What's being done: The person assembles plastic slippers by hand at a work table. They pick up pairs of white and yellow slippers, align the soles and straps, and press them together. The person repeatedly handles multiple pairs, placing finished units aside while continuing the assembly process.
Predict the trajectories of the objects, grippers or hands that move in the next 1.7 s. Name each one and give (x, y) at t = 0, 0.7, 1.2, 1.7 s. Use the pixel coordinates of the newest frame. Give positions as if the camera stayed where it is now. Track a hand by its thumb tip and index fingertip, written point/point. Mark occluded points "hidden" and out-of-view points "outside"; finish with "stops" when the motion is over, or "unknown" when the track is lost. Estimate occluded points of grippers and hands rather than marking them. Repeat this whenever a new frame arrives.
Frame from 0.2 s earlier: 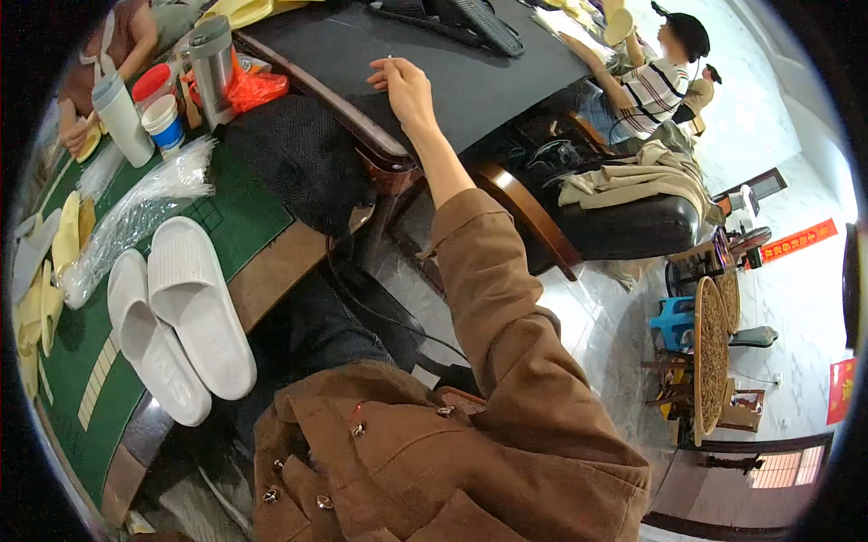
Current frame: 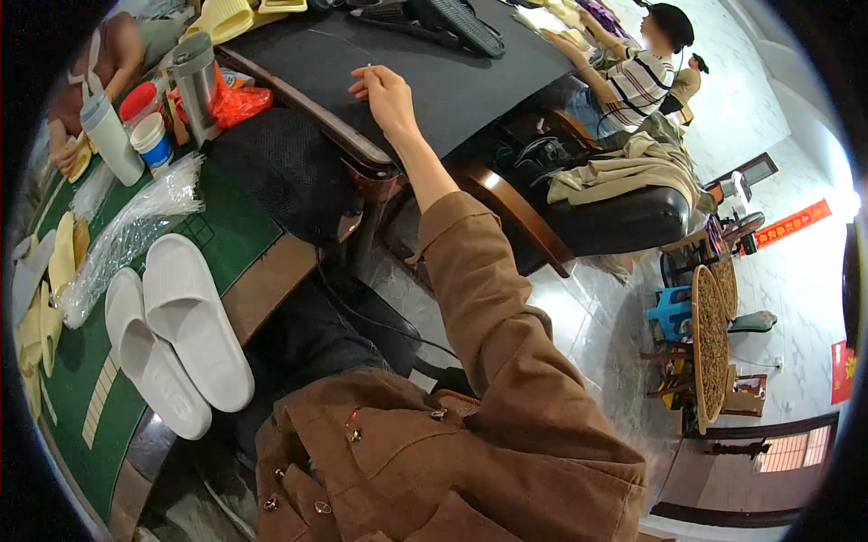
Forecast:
thin clear plastic tag fastener: (369, 66) hidden hidden (423, 50)
right hand: (369, 71)/(355, 77) (384, 71)/(370, 75) (383, 73)/(369, 80) (420, 50)/(403, 55)

